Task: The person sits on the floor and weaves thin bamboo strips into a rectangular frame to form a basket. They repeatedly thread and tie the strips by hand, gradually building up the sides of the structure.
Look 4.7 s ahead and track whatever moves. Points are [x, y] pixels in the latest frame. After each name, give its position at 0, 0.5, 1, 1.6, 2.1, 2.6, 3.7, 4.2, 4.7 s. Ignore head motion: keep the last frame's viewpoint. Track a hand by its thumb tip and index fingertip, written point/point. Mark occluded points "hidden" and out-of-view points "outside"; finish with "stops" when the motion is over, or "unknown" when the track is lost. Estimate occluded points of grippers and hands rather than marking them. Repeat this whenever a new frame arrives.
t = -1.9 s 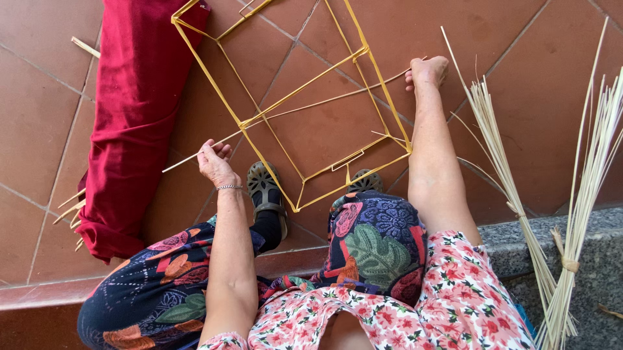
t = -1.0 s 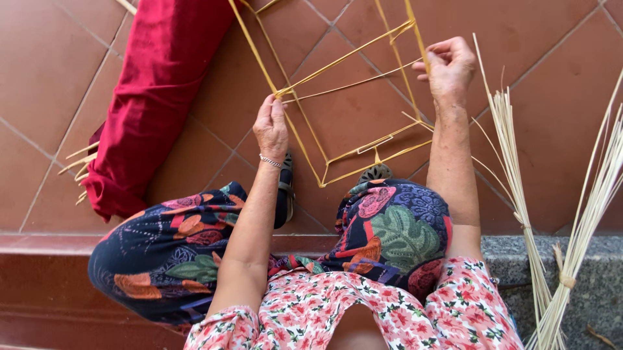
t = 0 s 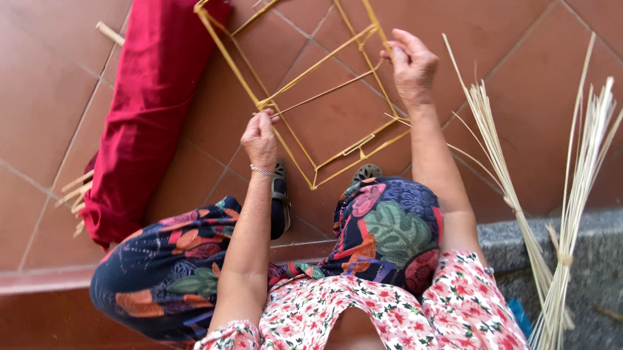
yellow rectangular wire basket frame: [313, 78] [277, 93] [269, 73] [318, 151] [318, 151] [322, 69] [316, 59] [263, 127] [268, 58]
thin pale bamboo strip: [326, 91] [277, 109] [202, 173] [243, 219] [386, 120] [130, 155] [146, 149] [187, 104] [231, 54]
red satin cloth: [146, 112] [146, 112] [146, 112] [146, 112] [146, 112] [146, 112] [146, 112] [146, 112] [159, 197]
left hand: [264, 113]/[271, 111] [164, 157]/[169, 155] [20, 204]/[37, 190] [258, 193]/[266, 189] [320, 150]/[323, 145] [120, 110]/[137, 118] [161, 128]/[163, 126] [182, 57]/[204, 60] [182, 156]/[153, 145]
right hand: [395, 43]/[394, 29] [295, 180]/[300, 167] [324, 123]/[338, 125] [253, 242]/[230, 203] [474, 94]/[449, 87] [347, 137]/[351, 118] [378, 92]/[379, 79] [221, 188]/[204, 166] [249, 80]/[255, 91]

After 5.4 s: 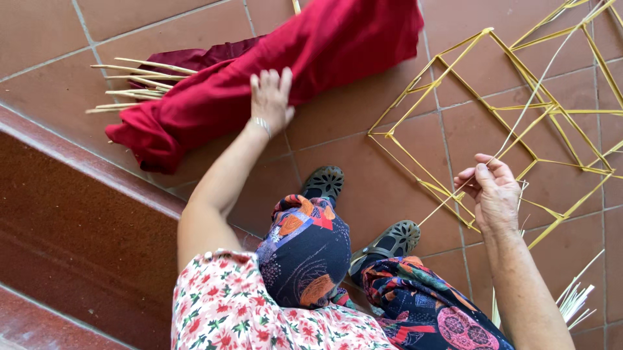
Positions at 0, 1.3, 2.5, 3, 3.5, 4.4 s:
thin pale bamboo strip: [511, 134] [499, 123] [512, 115] [511, 118] [506, 109] [499, 124]
red satin cloth: [268, 78] [261, 97] [250, 129] stops
small tied bundle of dried reeds: hidden hidden [339, 82] [344, 78] [345, 79] [351, 97]
single flat dried reed strand: hidden hidden hidden hidden [318, 87] [353, 110]
left hand: [290, 109]/[286, 69] [301, 117]/[308, 86] [336, 160]/[346, 152] [326, 101]/[316, 95] [300, 98]/[300, 103] [335, 143]/[332, 149]
right hand: [481, 164]/[480, 156] [457, 173]/[453, 169] [461, 171]/[458, 166] [462, 167]/[459, 163] [452, 169]/[455, 158] [367, 125]/[364, 133]

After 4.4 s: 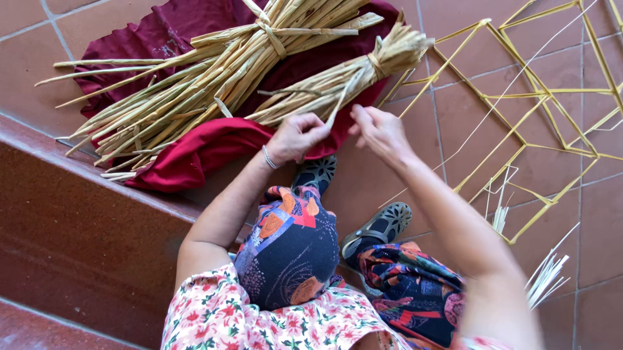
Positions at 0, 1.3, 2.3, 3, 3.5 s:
small tied bundle of dried reeds: [341, 83] [353, 56] stops
single flat dried reed strand: [343, 97] [378, 116] [568, 167] outside [608, 260]
left hand: [324, 132]/[321, 138] [363, 78]/[376, 93] outside/[475, 9] [604, 250]/[586, 245] [582, 271]/[551, 275]
right hand: [357, 113]/[354, 121] [384, 149]/[381, 138] outside outside outside

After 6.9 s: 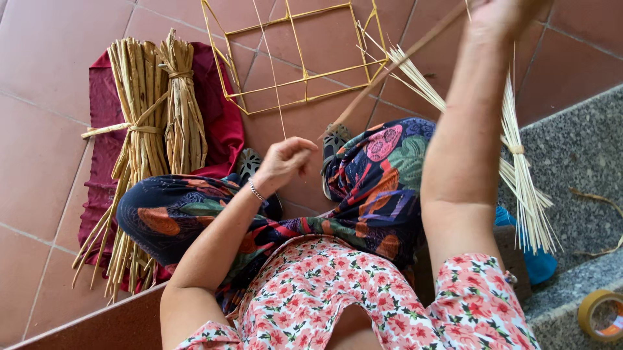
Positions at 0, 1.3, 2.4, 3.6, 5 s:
yellow rectangular wire basket frame: [297, 44] [290, 28] [301, 46] [296, 38] [301, 40]
thin pale bamboo strip: [270, 58] hidden [197, 20] [362, 33] outside
single flat dried reed strand: [389, 68] [423, 45] [436, 52] [378, 15] [392, 53]
left hand: [308, 150]/[313, 147] [210, 100]/[203, 100] [199, 61]/[171, 60] [350, 87]/[352, 92] [274, 135]/[273, 132]
right hand: outside [406, 40]/[405, 29] [419, 52]/[417, 39] [361, 34]/[363, 33] [376, 3]/[375, 2]

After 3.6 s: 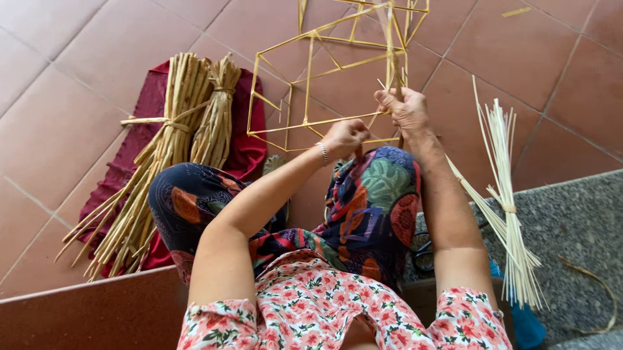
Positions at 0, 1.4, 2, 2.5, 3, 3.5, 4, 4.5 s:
yellow rectangular wire basket frame: [331, 83] [336, 87] [328, 75] [325, 64] [343, 67] [337, 68] [327, 75] [328, 77]
thin pale bamboo strip: [382, 87] [402, 67] [395, 62] [397, 40] [421, 38] [416, 34] [406, 40] [407, 45]
single flat dried reed strand: [397, 83] [404, 114] [399, 102] [400, 94] [425, 104] [418, 107] [404, 112] [412, 118]
olive rubber clog sandal: hidden [306, 160] [277, 135] [271, 157] [257, 164] [254, 165] [266, 166] [276, 175]
olive rubber clog sandal: hidden hidden [308, 148] [308, 148] [308, 148] [308, 148] [301, 167] [309, 168]
left hand: [365, 131]/[365, 135] [290, 160]/[289, 158] [299, 167]/[294, 166] [290, 174]/[283, 176] [286, 166]/[278, 169] [296, 175]/[287, 168] [299, 176]/[293, 170] [298, 175]/[295, 172]
right hand: [381, 93]/[383, 93] [397, 75]/[397, 74] [396, 62]/[396, 65] [391, 50]/[393, 50] [415, 71]/[415, 70] [408, 73]/[407, 72] [395, 86]/[394, 86] [402, 90]/[403, 89]

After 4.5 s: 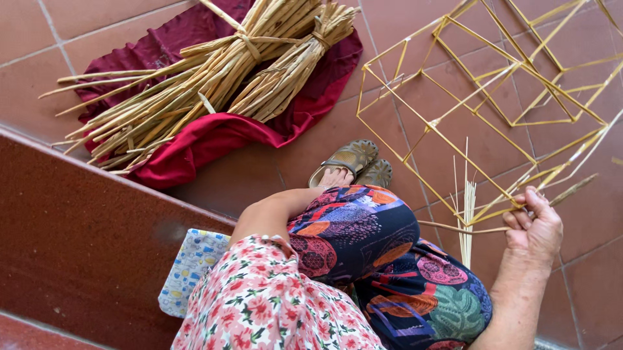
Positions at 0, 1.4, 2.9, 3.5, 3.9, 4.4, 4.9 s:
yellow rectangular wire basket frame: [477, 117] [487, 118] [448, 157] [447, 167] [457, 175] [466, 170] [466, 170]
thin pale bamboo strip: [574, 156] hidden [545, 228] [548, 260] [514, 197] [350, 121] [198, 106]
single flat dried reed strand: [516, 222] [527, 216] [503, 267] [498, 294] [487, 261] [390, 224] [367, 191]
olive rubber clog sandal: [344, 163] [67, 54] stops
olive rubber clog sandal: [374, 176] [110, 52] stops
left hand: [352, 168]/[350, 161] [350, 66]/[346, 65] [354, 129]/[354, 123] [355, 154]/[356, 143] [363, 152]/[368, 129] [362, 149]/[369, 157] [202, 100]/[220, 114]
right hand: [533, 193]/[534, 191] [551, 178]/[552, 175] [520, 251]/[512, 246] [513, 276]/[508, 273] [480, 255]/[475, 255] [381, 217]/[378, 207] [364, 181]/[360, 175]

